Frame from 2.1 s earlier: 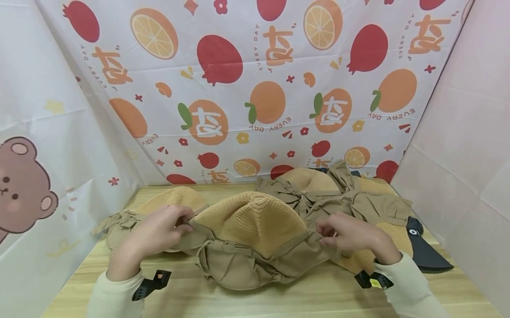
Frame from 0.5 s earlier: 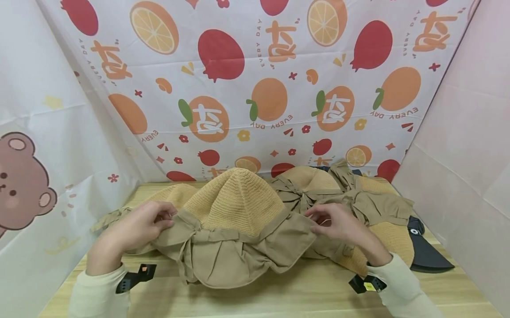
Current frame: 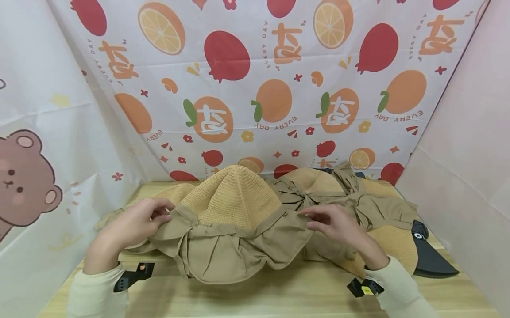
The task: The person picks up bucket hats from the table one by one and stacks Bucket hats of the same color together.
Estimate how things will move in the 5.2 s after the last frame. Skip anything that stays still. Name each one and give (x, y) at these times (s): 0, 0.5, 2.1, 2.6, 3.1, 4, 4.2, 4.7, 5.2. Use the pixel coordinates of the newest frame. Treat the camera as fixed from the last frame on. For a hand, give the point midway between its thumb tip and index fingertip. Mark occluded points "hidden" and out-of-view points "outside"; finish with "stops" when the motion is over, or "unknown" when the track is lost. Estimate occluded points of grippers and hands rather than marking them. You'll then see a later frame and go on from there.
straw bucket hat with khaki brim: (234, 224) (205, 213) (167, 206) (166, 211) (172, 213) (177, 215) stops
left hand: (159, 219) (137, 205) unknown
right hand: (290, 222) (265, 210) (214, 210) (214, 211) (211, 209) (185, 225) stops

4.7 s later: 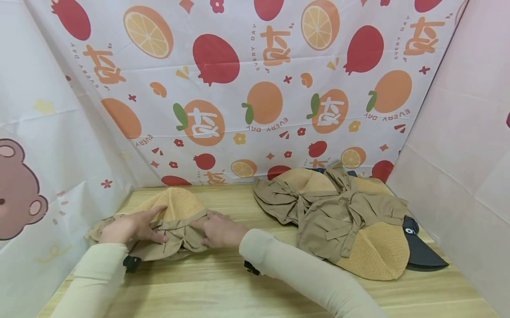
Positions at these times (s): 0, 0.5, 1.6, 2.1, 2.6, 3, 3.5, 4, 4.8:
straw bucket hat with khaki brim: (171, 222) (171, 223) (171, 223) (171, 221) (159, 222) stops
left hand: (152, 222) (153, 223) (147, 224) (152, 214) (201, 219) (217, 225) (228, 228) (224, 230) (222, 231)
right hand: (179, 234) (180, 235) (180, 235) (185, 230) (219, 228) (269, 217) (303, 211) (338, 202) (378, 216)

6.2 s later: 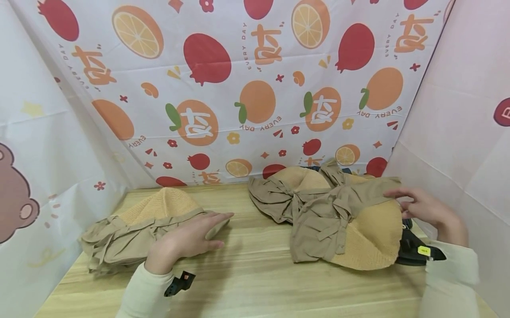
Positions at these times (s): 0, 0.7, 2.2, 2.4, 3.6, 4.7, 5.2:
straw bucket hat with khaki brim and tag: (349, 221) (325, 227) (285, 222) (284, 224) (273, 223) (269, 218) (268, 216)
left hand: (216, 230) (216, 231) (218, 234) (219, 232) (219, 231) (210, 227) (208, 224)
right hand: (380, 204) (346, 205) (316, 198) (314, 198) (306, 200) (306, 209) (304, 207)

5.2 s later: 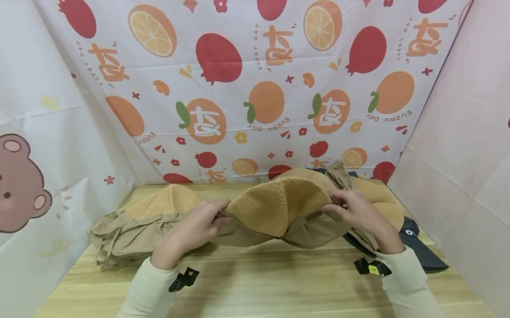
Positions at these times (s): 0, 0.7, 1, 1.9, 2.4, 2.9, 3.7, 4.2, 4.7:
straw bucket hat with khaki brim and tag: (277, 215) (270, 213) (265, 212) (223, 197) (190, 194) (166, 200) (162, 213) stops
left hand: (214, 221) (209, 214) (204, 209) (163, 191) (131, 186) (106, 185) (102, 200) unknown
right hand: (310, 208) (305, 205) (303, 203) (269, 183) (238, 179) (216, 186) (205, 200) (204, 203) (203, 204)

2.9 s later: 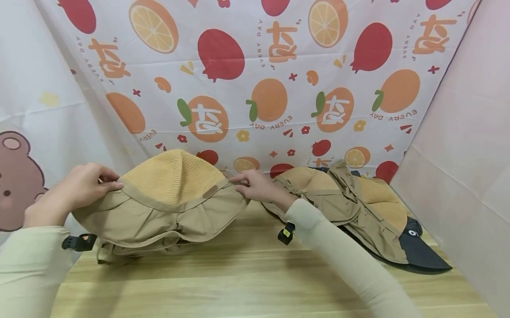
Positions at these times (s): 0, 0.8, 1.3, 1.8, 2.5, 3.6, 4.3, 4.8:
straw bucket hat with khaki brim and tag: (167, 200) (164, 212) (164, 215) (165, 215) (173, 216) (175, 219) (176, 218) (166, 216)
left hand: (106, 184) (103, 198) unknown
right hand: (217, 185) (206, 199) (205, 202) (204, 203) (190, 209) (185, 217) (186, 215) (226, 197)

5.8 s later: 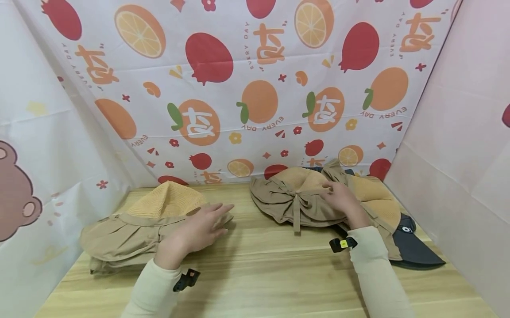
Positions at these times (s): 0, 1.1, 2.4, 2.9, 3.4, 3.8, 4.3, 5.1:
straw bucket hat with khaki bow: (300, 195) (299, 198) (294, 195) (287, 202) (286, 205) (278, 212) (265, 212) (262, 213)
right hand: (309, 190) (319, 194) (315, 185) (313, 190) (318, 190) (312, 194) (304, 193) (297, 195)

